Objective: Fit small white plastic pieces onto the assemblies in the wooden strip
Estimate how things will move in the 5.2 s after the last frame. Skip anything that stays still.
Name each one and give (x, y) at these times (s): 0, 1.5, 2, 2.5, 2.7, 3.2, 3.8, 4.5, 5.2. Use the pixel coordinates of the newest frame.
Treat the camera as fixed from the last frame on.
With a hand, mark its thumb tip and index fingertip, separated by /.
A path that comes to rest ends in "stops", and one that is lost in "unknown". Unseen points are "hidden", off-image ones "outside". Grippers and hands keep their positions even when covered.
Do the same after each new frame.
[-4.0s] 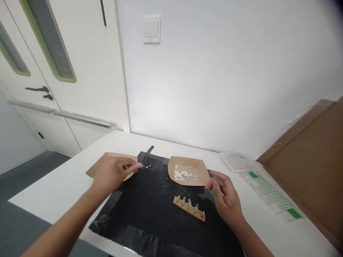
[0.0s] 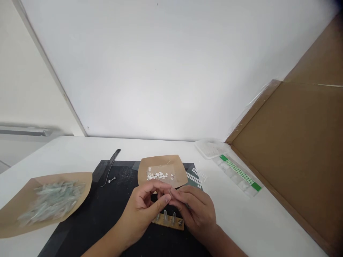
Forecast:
black curved nail file: (110, 166) (110, 166) (111, 160) (110, 165) (116, 165) (161, 170) (162, 172) (157, 172) (156, 173)
clear plastic nail tip: (171, 191) hidden hidden hidden hidden (171, 170) (162, 175) (158, 175) (157, 176)
left hand: (170, 195)/(171, 190) (103, 158)/(104, 157) (108, 166)/(106, 171) (108, 170)/(104, 174) (108, 168)/(105, 169) (157, 173)/(159, 164) (159, 175)/(162, 188) (155, 176)/(155, 187) (153, 177)/(153, 189)

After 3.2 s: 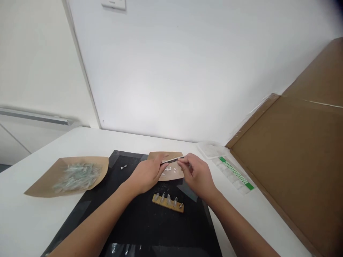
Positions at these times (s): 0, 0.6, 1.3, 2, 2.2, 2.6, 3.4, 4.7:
clear plastic nail tip: (178, 161) (170, 165) (166, 165) (165, 166) (166, 164) (170, 159) (172, 160) (172, 165)
left hand: (166, 163)/(167, 157) (167, 165)/(168, 176) (164, 165)/(164, 174) (163, 165)/(162, 176) (162, 165)/(162, 174) (162, 165)/(162, 176) (163, 165)/(166, 169) (165, 169)/(169, 161)
right hand: (180, 163)/(179, 167) (174, 164)/(175, 173) (171, 162)/(173, 171) (170, 162)/(172, 170) (170, 162)/(172, 171) (171, 161)/(172, 170) (174, 159)/(173, 164) (174, 164)/(174, 165)

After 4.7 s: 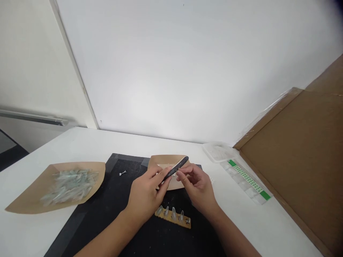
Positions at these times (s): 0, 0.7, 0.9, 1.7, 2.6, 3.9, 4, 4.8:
left hand: (168, 178)/(173, 168) (169, 176)/(174, 173) (168, 176)/(174, 174) (166, 176)/(171, 174) (166, 175)/(172, 172) (167, 176)/(172, 169) (167, 176)/(172, 169) (171, 177)/(175, 177)
right hand: (178, 172)/(179, 173) (179, 174)/(177, 176) (178, 173)/(176, 178) (176, 170)/(176, 179) (179, 171)/(177, 177) (180, 170)/(184, 171) (180, 171)/(183, 172) (179, 178)/(177, 181)

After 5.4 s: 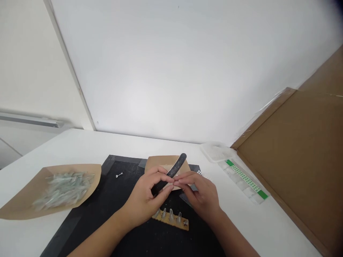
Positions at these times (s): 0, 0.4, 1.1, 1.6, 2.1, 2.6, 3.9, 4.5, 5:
clear plastic nail tip: (174, 182) (176, 187) (175, 182) (176, 177) (177, 178) (176, 175) (171, 177) (175, 168) (172, 171)
left hand: (170, 185)/(173, 183) (173, 189)/(177, 190) (169, 183)/(177, 182) (160, 180)/(171, 173) (166, 180)/(170, 177) (169, 180)/(175, 175) (166, 179)/(173, 184) (165, 179)/(172, 176) (164, 178)/(171, 178)
right hand: (178, 181)/(178, 184) (177, 186)/(179, 187) (176, 180)/(178, 182) (180, 179)/(177, 178) (180, 178)/(179, 179) (179, 175)/(179, 172) (175, 177)/(173, 181) (176, 171)/(175, 179) (174, 173)/(173, 181)

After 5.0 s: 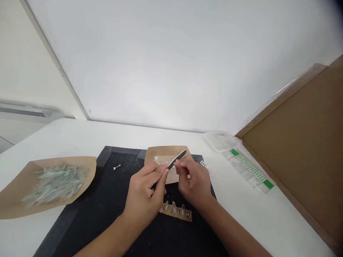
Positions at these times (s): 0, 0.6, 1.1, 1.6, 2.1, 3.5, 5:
black curved nail file: (170, 166) (168, 166) (166, 166) (167, 167) (148, 151) (132, 163) (132, 163)
clear plastic nail tip: (175, 164) (171, 166) (167, 169) (170, 167) (178, 168) (178, 178) (180, 187)
left hand: (166, 172)/(174, 172) (165, 172)/(173, 175) (165, 170)/(172, 174) (165, 171)/(171, 180) (146, 155)/(148, 153) (174, 177)/(175, 181) (180, 187)/(175, 188)
right hand: (177, 166)/(175, 175) (175, 164)/(175, 172) (174, 164)/(174, 172) (176, 162)/(176, 170) (181, 167)/(180, 173) (178, 180)/(185, 182) (171, 196)/(183, 187)

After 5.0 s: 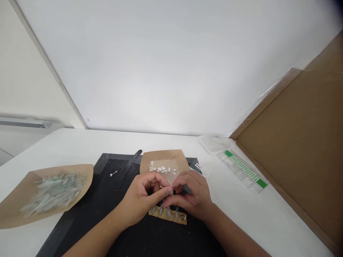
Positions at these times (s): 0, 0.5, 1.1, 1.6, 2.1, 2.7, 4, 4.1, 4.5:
clear plastic nail tip: (172, 188) (172, 188) (184, 207) (185, 218) (186, 215) (185, 216) hidden hidden hidden
left hand: (172, 188)/(168, 190) (172, 189)/(167, 190) (174, 197)/(175, 198) (176, 214)/(173, 218) (177, 212)/(173, 215) (177, 220)/(176, 218) (189, 221)/(184, 222) stops
right hand: (162, 197)/(175, 189) (162, 201)/(173, 187) (176, 231)/(188, 204) (176, 242)/(192, 214) (179, 237)/(191, 211) (177, 236)/(190, 212) (195, 208)/(197, 205) stops

